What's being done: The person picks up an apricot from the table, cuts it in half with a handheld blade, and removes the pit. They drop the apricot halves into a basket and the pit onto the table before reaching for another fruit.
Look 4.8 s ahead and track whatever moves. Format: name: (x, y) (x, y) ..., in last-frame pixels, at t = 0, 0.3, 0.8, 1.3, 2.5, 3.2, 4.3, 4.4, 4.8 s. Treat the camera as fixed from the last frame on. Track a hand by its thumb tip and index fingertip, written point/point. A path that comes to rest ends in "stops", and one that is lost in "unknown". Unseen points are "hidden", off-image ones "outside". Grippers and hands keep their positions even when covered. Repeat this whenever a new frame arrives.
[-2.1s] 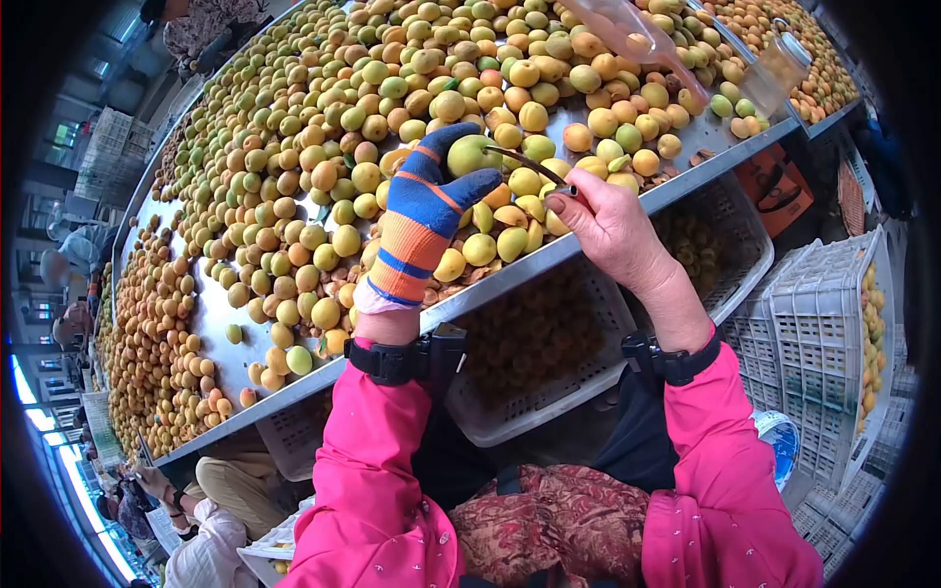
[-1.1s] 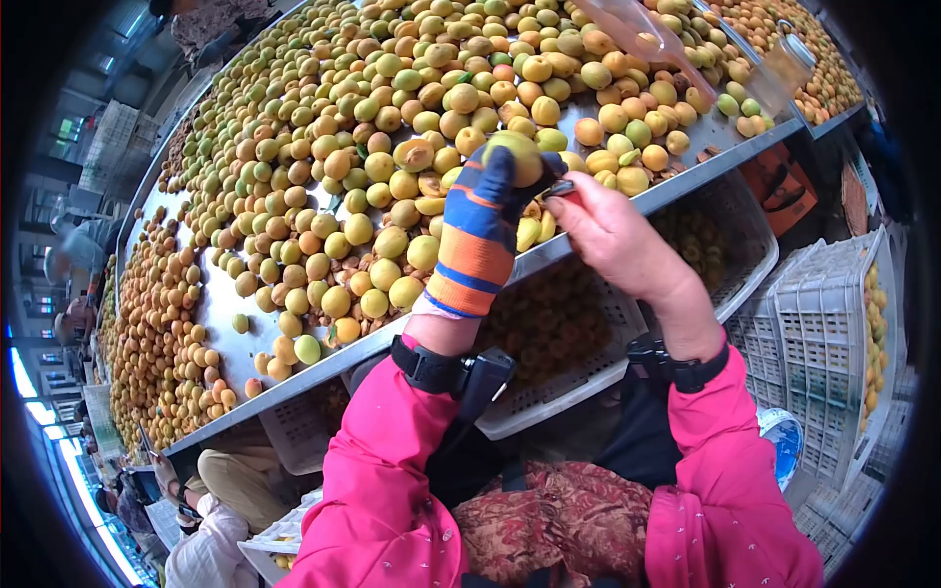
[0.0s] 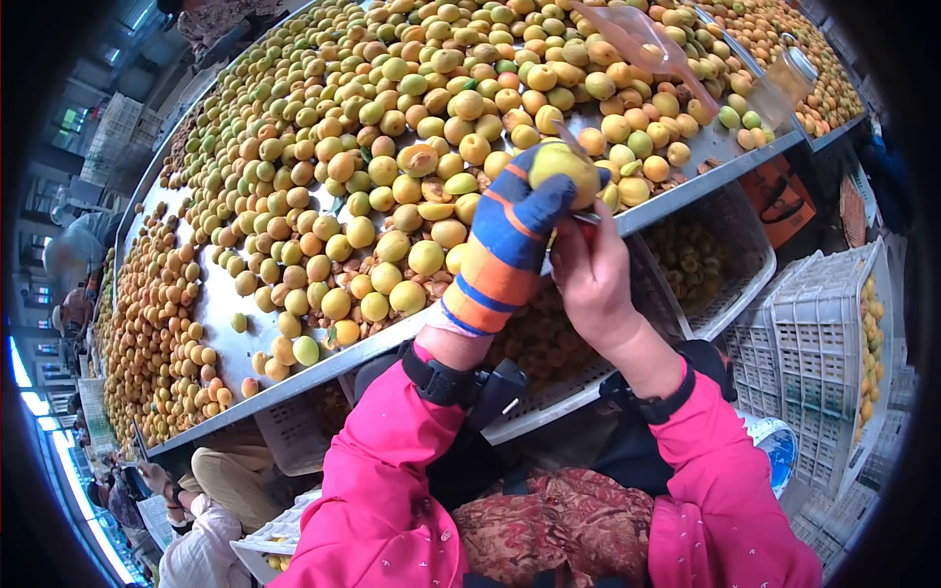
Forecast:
red-handled curved knife: (591, 210) (578, 204) (596, 196) (588, 197) (558, 205) (636, 162) (592, 198) (610, 191) (610, 188)
yellow-green apricot: (565, 175) (530, 167) (497, 144) (497, 144) (542, 169) (592, 177) (559, 210) stops
left hand: (560, 177)/(569, 157) (513, 160)/(544, 154) (468, 143)/(495, 122) (464, 145)/(495, 121) (527, 165)/(549, 158) (580, 176)/(571, 151) (566, 178)/(558, 188) (570, 173)/(573, 187) (584, 178)/(579, 192)
right hand: (558, 223)/(559, 213) (572, 222)/(567, 226) (588, 211)/(582, 219) (577, 211)/(574, 217) (544, 218)/(554, 209) (621, 164)/(608, 173) (568, 217)/(585, 212) (596, 197)/(580, 212) (617, 183)/(571, 202)

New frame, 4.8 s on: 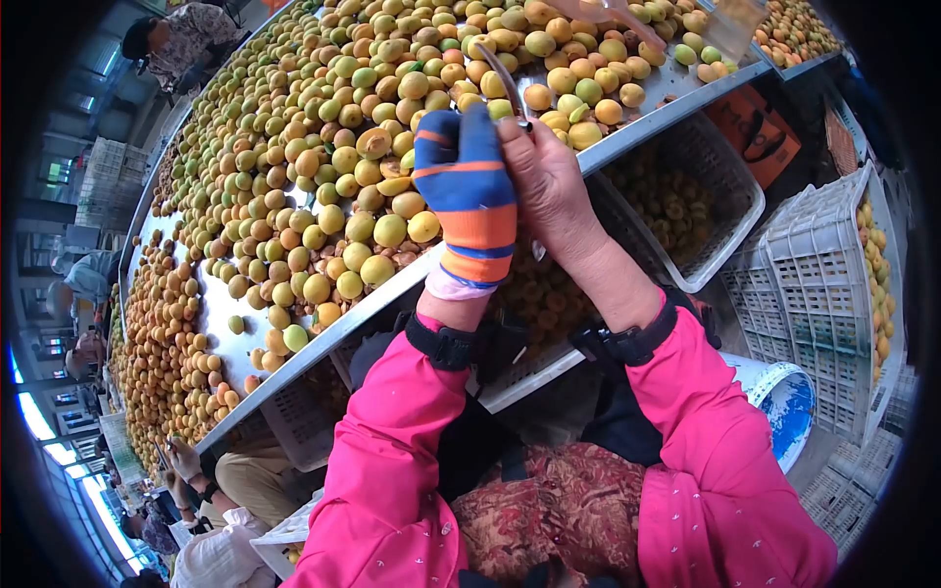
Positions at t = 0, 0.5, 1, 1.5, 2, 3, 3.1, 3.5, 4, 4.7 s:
red-handled curved knife: (523, 121) (515, 121) (491, 151) (515, 125) (513, 128) (540, 109) (546, 96) (503, 87) (550, 117) (468, 149)
yellow-green apricot: (479, 158) (479, 164) (478, 169) hidden hidden hidden hidden hidden (438, 149) (430, 149)
left hand: (493, 116)/(492, 131) (498, 122)/(495, 143) (444, 142)/(461, 141) (486, 125)/(490, 132) (477, 119)/(483, 135) (517, 98)/(511, 129) (538, 96)/(524, 129) (584, 151)/(576, 159) (459, 133)/(431, 121) (382, 132)/(430, 127)
right hand: (522, 111)/(493, 144) (516, 127)/(495, 171) (454, 173)/(496, 163) (505, 131)/(488, 166) (503, 135)/(480, 161) (537, 118)/(502, 147) (549, 112)/(504, 143) (536, 117)/(500, 151) (537, 99)/(524, 118) (446, 171)/(446, 145)

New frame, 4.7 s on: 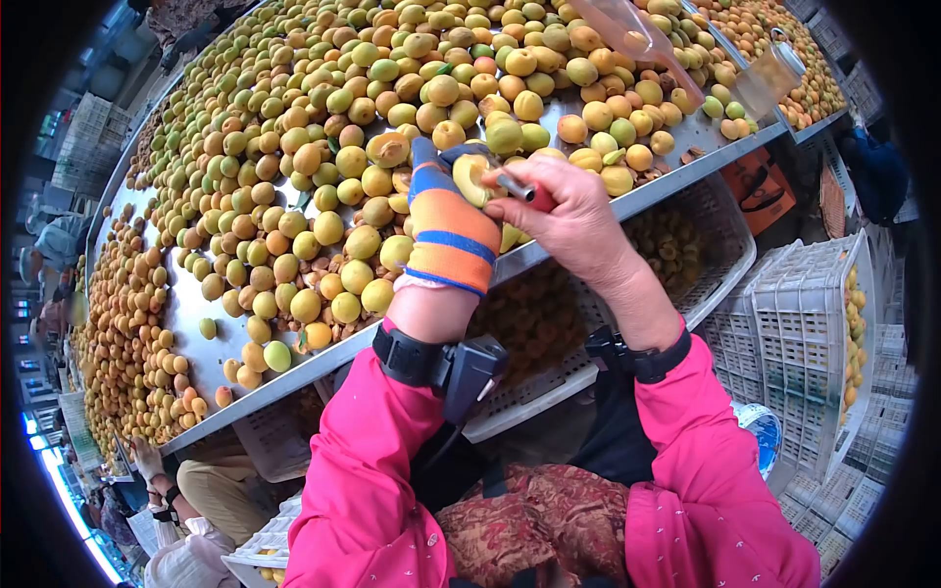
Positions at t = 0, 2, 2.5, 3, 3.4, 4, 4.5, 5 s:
red-handled curved knife: (523, 190) (476, 132) (389, 201) (544, 125) (565, 169) (563, 174) stops
yellow-green apricot: (397, 253) (397, 253) (379, 219) (469, 141) (494, 131) (521, 143) (540, 152) (530, 138)
left hand: (416, 144)/(473, 150) (199, 236)/(199, 215) (190, 247)/(189, 225) (448, 129)/(471, 117) (453, 118)/(510, 113) (481, 131)/(537, 122) (516, 143)/(542, 136) (516, 134)/(531, 120)
right hand: (495, 210)/(497, 179) (469, 153)/(466, 142) (378, 229)/(365, 199) (505, 108)/(499, 104) (554, 168)/(539, 186) (550, 169)/(528, 189) (556, 179)/(531, 193) (558, 179)/(535, 185)

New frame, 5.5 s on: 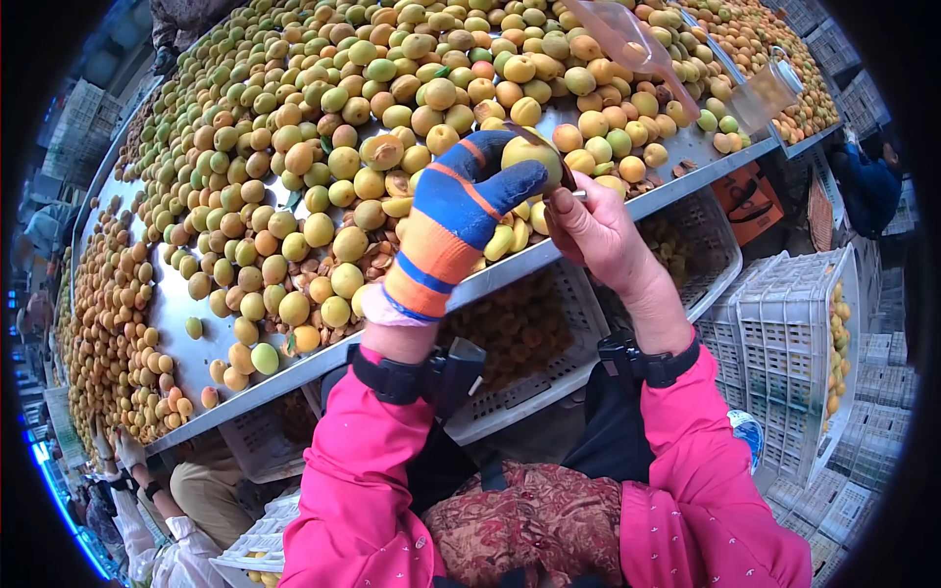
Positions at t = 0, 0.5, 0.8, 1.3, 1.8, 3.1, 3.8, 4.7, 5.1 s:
red-handled curved knife: (570, 188) (569, 187) (558, 201) (556, 195) (625, 189) (570, 183) (607, 180) (671, 227) (649, 196)
yellow-green apricot: (531, 165) (527, 150) (527, 153) (511, 156) (522, 156) hidden hidden hidden (563, 173)
left hand: (534, 167)/(528, 145) (531, 160)/(516, 130) (505, 149)/(521, 137) (524, 172)/(496, 137) (533, 169)/(516, 131) (546, 187)/(548, 183) (590, 171)/(583, 185) (708, 206)/(705, 219) (564, 104)/(585, 136)
right hand: (548, 197)/(527, 197) (558, 190)/(533, 188) (544, 202)/(517, 208) (536, 203)/(518, 211) (574, 199)/(563, 213) (581, 182)/(534, 194) (617, 176)/(563, 179) (693, 172)/(644, 172) (658, 160)/(615, 167)

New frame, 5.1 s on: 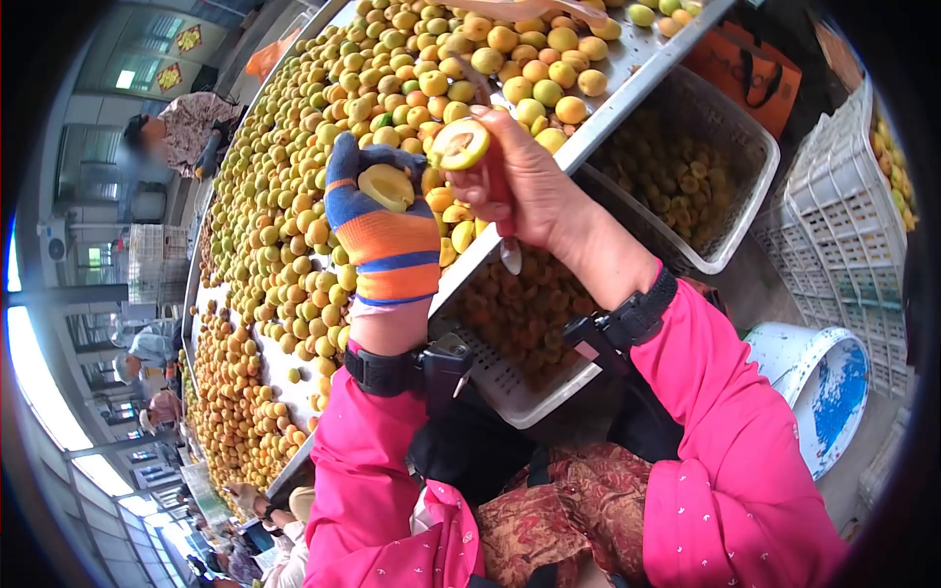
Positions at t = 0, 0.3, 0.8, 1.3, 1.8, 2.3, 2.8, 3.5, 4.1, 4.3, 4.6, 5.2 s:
red-handled curved knife: (493, 147) (474, 144) (443, 176) (444, 175) (449, 177) (593, 77) (446, 173) (515, 105) (500, 116) (496, 108) (468, 122) (514, 130)
yellow-green apricot: (387, 187) (412, 208) (417, 205) (408, 213) (431, 205) (421, 196) (423, 186) (494, 208) (513, 216) (513, 223) (512, 229) (448, 201)
left hand: (356, 145)/(385, 152) (370, 173)/(414, 160) (427, 190)/(421, 172) (420, 193)/(405, 173) (420, 187)/(417, 168) (392, 179)/(417, 163) (387, 177)/(419, 161) (460, 177)/(498, 179) (500, 206)/(503, 205) (499, 201)/(511, 212) (492, 201)/(513, 210) (403, 190)/(444, 174)
right hand: (472, 114)/(443, 147) (442, 153)/(435, 145) (419, 192)/(411, 169) (415, 207)/(432, 187) (419, 208)/(435, 182) (556, 80)/(569, 79) (417, 191)/(426, 170) (491, 81)/(501, 125) (472, 92)/(494, 149) (472, 82)/(497, 132) (441, 106)/(471, 151) (491, 97)/(502, 131)

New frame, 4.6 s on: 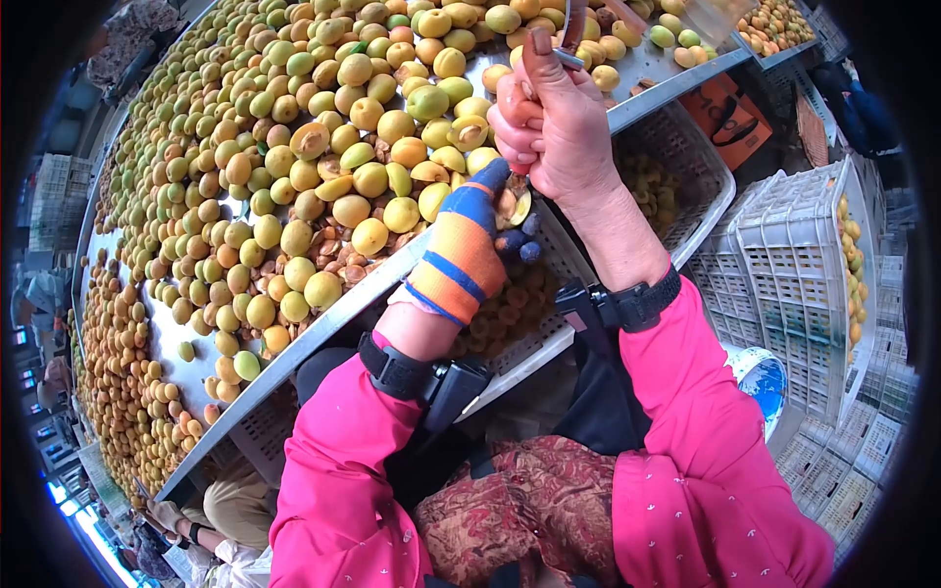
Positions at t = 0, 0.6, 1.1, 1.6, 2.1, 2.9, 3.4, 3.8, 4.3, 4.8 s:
red-handled curved knife: (559, 68) (569, 97) (492, 145) (483, 136) (588, 125) (415, 139) (686, 118) (369, 233) (397, 175) (448, 83)
yellow-green apricot: (513, 204) (448, 154) (447, 139) (445, 121) (387, 128) hidden hidden hidden hidden hidden
yellow apricot piece: hidden hidden hidden hidden hidden (397, 150) (653, 158) hidden hidden hidden
yellow apricot: hidden hidden hidden hidden hidden hidden hidden hidden (387, 182) (401, 83)
left hand: (497, 167)/(519, 184) (393, 125)/(449, 121) (456, 114)/(470, 107) (413, 105)/(433, 103) (328, 112)/(369, 102) (206, 182)/(221, 149) (177, 211)/(176, 186) (169, 235)/(161, 216) (157, 220)/(160, 203) (285, 107)/(315, 94)
right hand: (543, 35)/(536, 102) (560, 53)/(551, 94) (473, 122)/(465, 141) (463, 154)/(449, 147) (570, 110)/(556, 101) (405, 161)/(399, 122) (647, 121)/(669, 100) (375, 253)/(362, 220) (394, 208)/(394, 181) (422, 52)/(411, 87)

